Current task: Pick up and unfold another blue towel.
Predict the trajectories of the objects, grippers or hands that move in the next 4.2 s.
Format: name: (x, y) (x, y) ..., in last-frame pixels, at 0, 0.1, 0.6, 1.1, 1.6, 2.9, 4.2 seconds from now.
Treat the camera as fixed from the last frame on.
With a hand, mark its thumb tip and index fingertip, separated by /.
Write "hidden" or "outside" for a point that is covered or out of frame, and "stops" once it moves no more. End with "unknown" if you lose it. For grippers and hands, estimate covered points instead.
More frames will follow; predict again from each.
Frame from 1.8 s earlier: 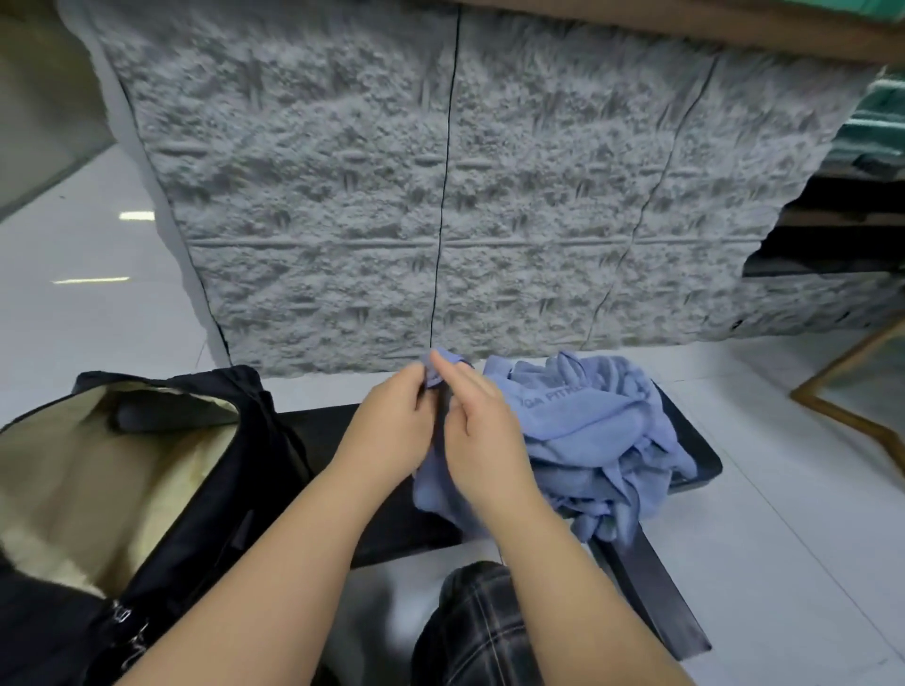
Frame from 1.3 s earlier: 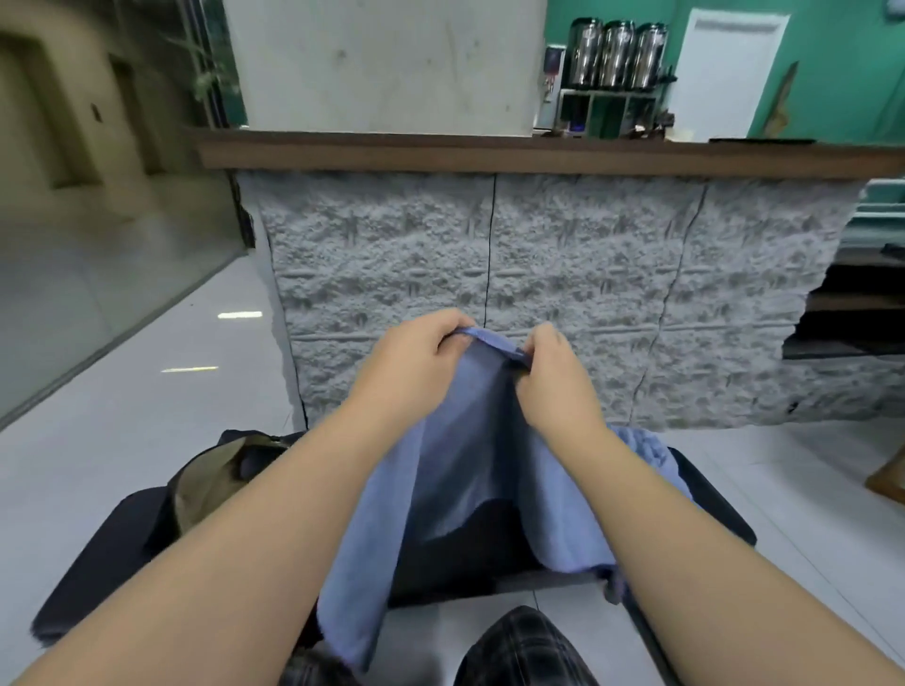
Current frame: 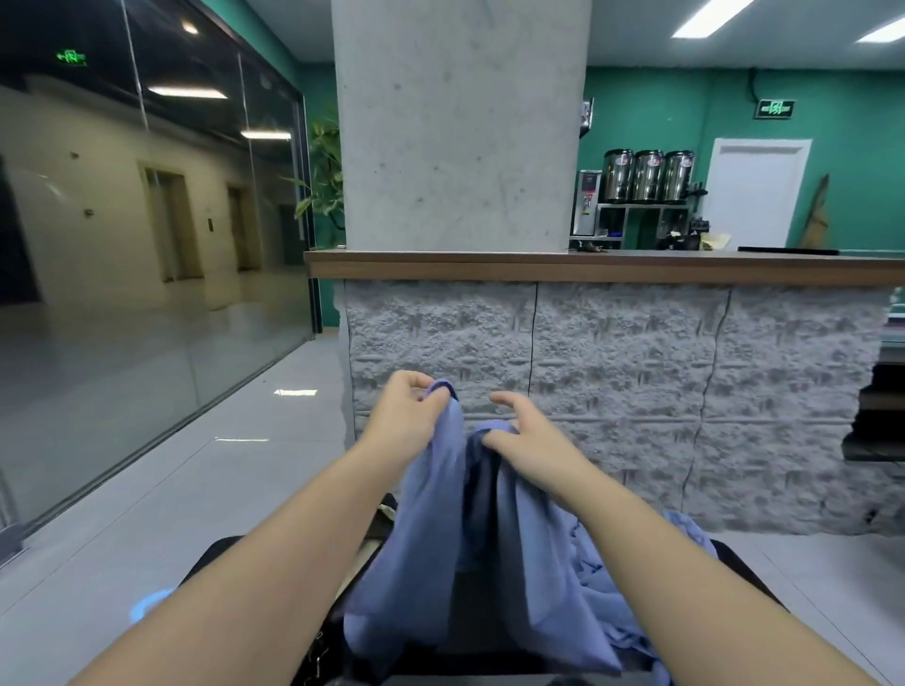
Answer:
blue towel: (474, 523) (470, 534) (484, 530) (500, 550) (463, 582) (467, 603) (508, 549)
left hand: (443, 387)/(438, 391) (457, 404)/(449, 394) (475, 482)/(465, 467) (466, 455)/(471, 447) (484, 474)/(495, 481) (464, 471)/(455, 480) (377, 464)/(369, 469)
right hand: (485, 433)/(481, 395) (464, 439)/(452, 406) (484, 406)/(494, 419) (516, 458)/(526, 463) (478, 476)/(461, 475) (477, 478)/(441, 480) (632, 437)/(631, 460)

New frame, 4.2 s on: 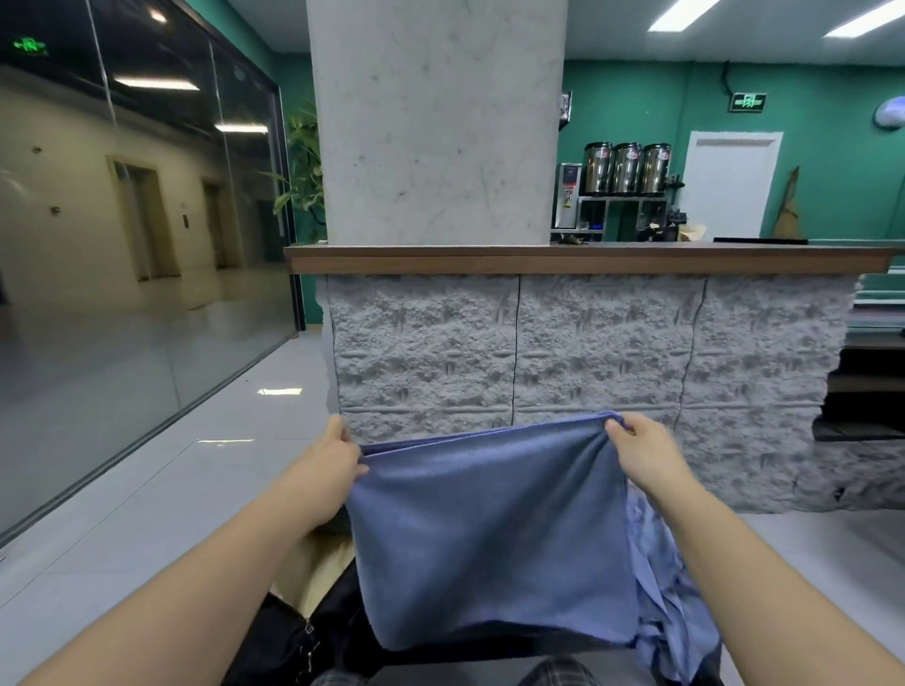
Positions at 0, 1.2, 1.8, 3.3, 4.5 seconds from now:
blue towel: (495, 535) (507, 546) (482, 551) (448, 578) (447, 604)
left hand: (363, 457)/(356, 462) (373, 462)/(355, 483) (347, 459)/(336, 472) (450, 448)/(446, 445) (410, 534)/(415, 523)
right hand: (612, 422)/(611, 444) (627, 434)/(618, 447) (608, 453)/(630, 478) (455, 462)/(444, 454) (502, 538)/(496, 536)

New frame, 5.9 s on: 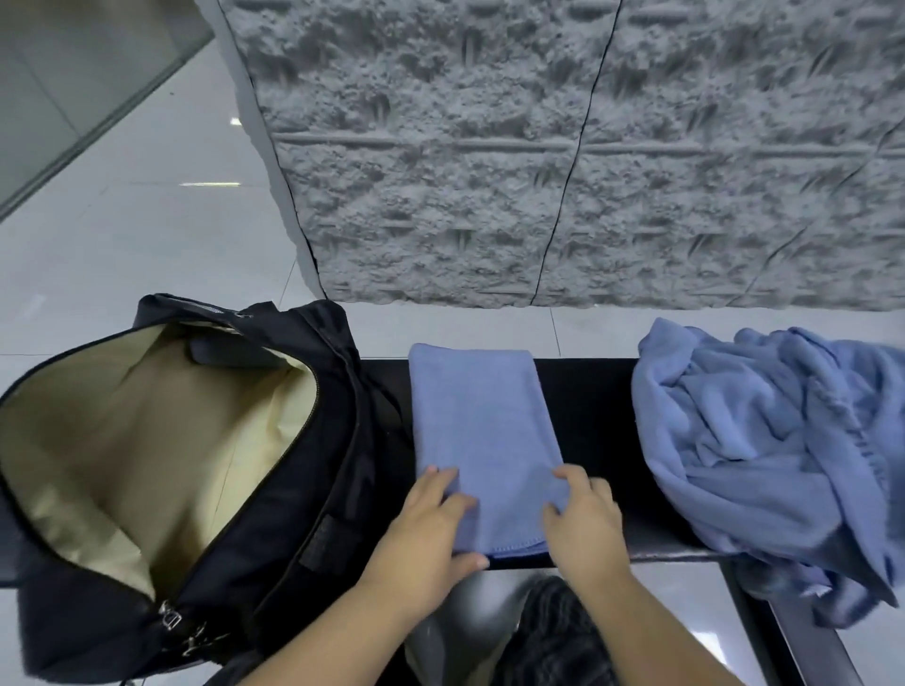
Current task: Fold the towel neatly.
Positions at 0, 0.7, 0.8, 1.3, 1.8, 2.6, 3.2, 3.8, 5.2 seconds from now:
blue towel: (485, 448) (473, 455) (474, 454) (475, 449) (476, 448) (477, 451) (476, 445) (479, 464) (482, 478)
left hand: (487, 541)/(478, 481) (411, 641)/(448, 559) (404, 642)/(458, 555) (413, 594)/(454, 527) (391, 588)/(439, 538) (442, 588)/(433, 561) (431, 553)/(431, 536) (403, 591)/(441, 551) (438, 567)/(468, 540)
right hand: (552, 502)/(553, 466) (544, 537)/(565, 550) (537, 531)/(551, 542) (534, 509)/(559, 487) (534, 551)/(536, 522) (551, 549)/(525, 534) (541, 536)/(523, 517) (552, 528)/(535, 517) (523, 521)/(540, 523)

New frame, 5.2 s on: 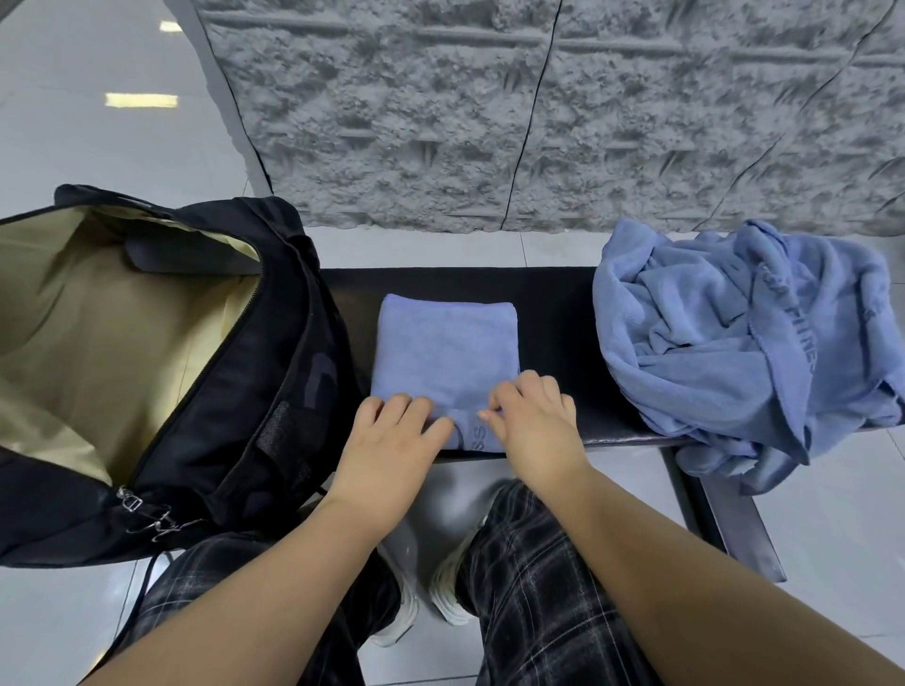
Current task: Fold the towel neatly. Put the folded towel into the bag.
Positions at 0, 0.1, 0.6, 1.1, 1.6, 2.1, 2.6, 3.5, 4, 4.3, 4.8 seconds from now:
blue towel: (445, 376) (447, 374) (451, 363) (450, 355) (450, 394) (448, 383) (443, 371) (444, 359) (366, 309) (268, 291) (123, 228)
black duffel bag with beige lining: (153, 379) (153, 379) (153, 379) (153, 379) (153, 379) (153, 379) (153, 379) (153, 379) (153, 379) (153, 379) (188, 400)
left hand: (403, 457)/(432, 431) (408, 444)/(431, 423) (422, 394)/(442, 373) (412, 406)/(424, 371) (440, 393)/(435, 394) (432, 367)/(423, 365) (418, 404)/(418, 373) (457, 379)/(446, 351) (402, 335)/(375, 271) (292, 329)/(275, 232) outside/(54, 221)
right hand: (485, 415)/(501, 415) (485, 417)/(498, 411) (486, 434)/(483, 398) (486, 367)/(484, 359) (489, 390)/(496, 395) (479, 448)/(466, 385) (482, 401)/(467, 361) (453, 387)/(460, 367) (366, 369)/(355, 273) (253, 346)/(280, 281) (92, 263)/(131, 207)

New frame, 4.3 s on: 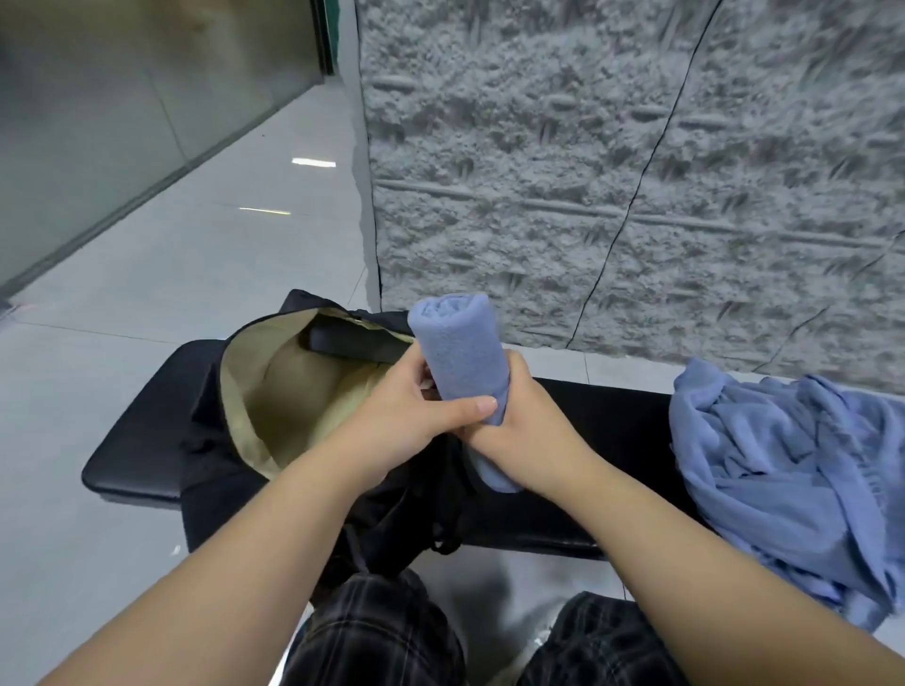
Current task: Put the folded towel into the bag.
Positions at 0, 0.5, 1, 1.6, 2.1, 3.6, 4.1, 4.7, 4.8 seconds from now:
blue towel: (470, 382) (393, 333) (358, 365) (368, 372) (352, 365) (356, 367) (332, 356) (355, 363) (355, 363)
black duffel bag with beige lining: (322, 438) (338, 454) (346, 447) (358, 448) (362, 446) (358, 441) (344, 447) (315, 439) (315, 439)
left hand: (500, 408)/(474, 345) (298, 338)/(330, 320) (241, 354)/(269, 302) (277, 331)/(308, 313) (257, 331)/(311, 305) (256, 327)/(310, 307) (272, 328)/(311, 303) (357, 383)/(395, 338) (412, 403)/(434, 362)
right hand: (452, 416)/(469, 376) (363, 350)/(388, 319) (356, 391)/(358, 359) (371, 376)/(368, 346) (365, 353)/(360, 345) (329, 385)/(360, 342) (316, 385)/(344, 328) (418, 406)/(403, 377) (460, 418)/(443, 376)

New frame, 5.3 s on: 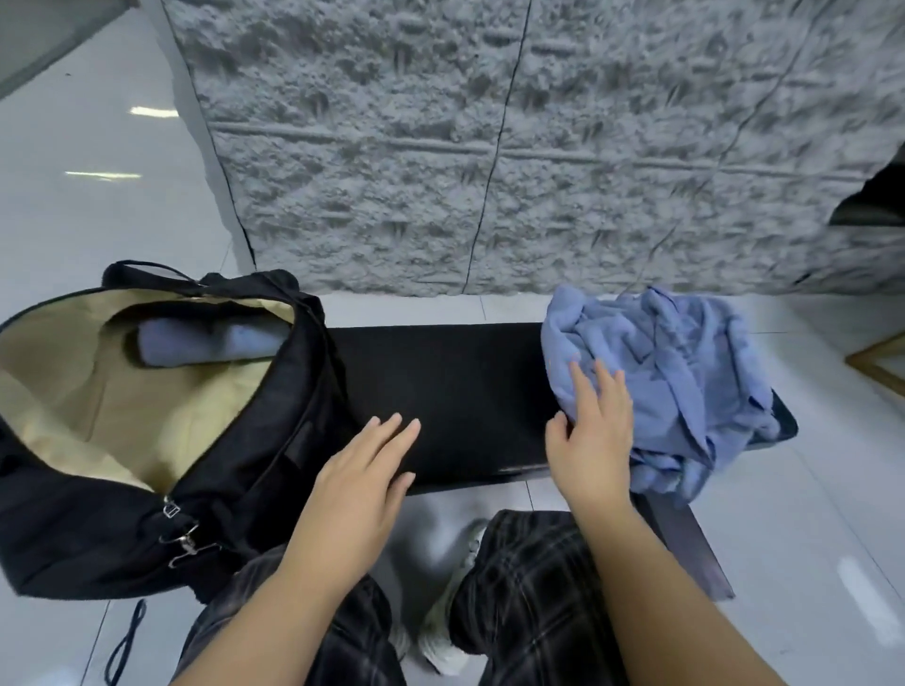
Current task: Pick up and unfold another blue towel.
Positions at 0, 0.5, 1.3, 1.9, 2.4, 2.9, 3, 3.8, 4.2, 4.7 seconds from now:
blue towel: hidden (636, 392) (470, 417) (456, 427) (453, 430) (455, 592) (438, 673) hidden hidden hidden
left hand: (411, 470)/(415, 416) (405, 487)/(406, 437) (377, 439)/(407, 445) (361, 474)/(385, 469) (362, 528)/(361, 535) (389, 553)/(391, 584) (387, 557)/(416, 610) unknown
right hand: (562, 414)/(573, 365) (647, 376)/(652, 371) (405, 514)/(410, 525) (427, 497)/(434, 444) (479, 472)/(479, 470) (458, 488)/(493, 518) (489, 484)/(534, 531) (785, 487)/(780, 526) (898, 422)/(881, 536) unknown

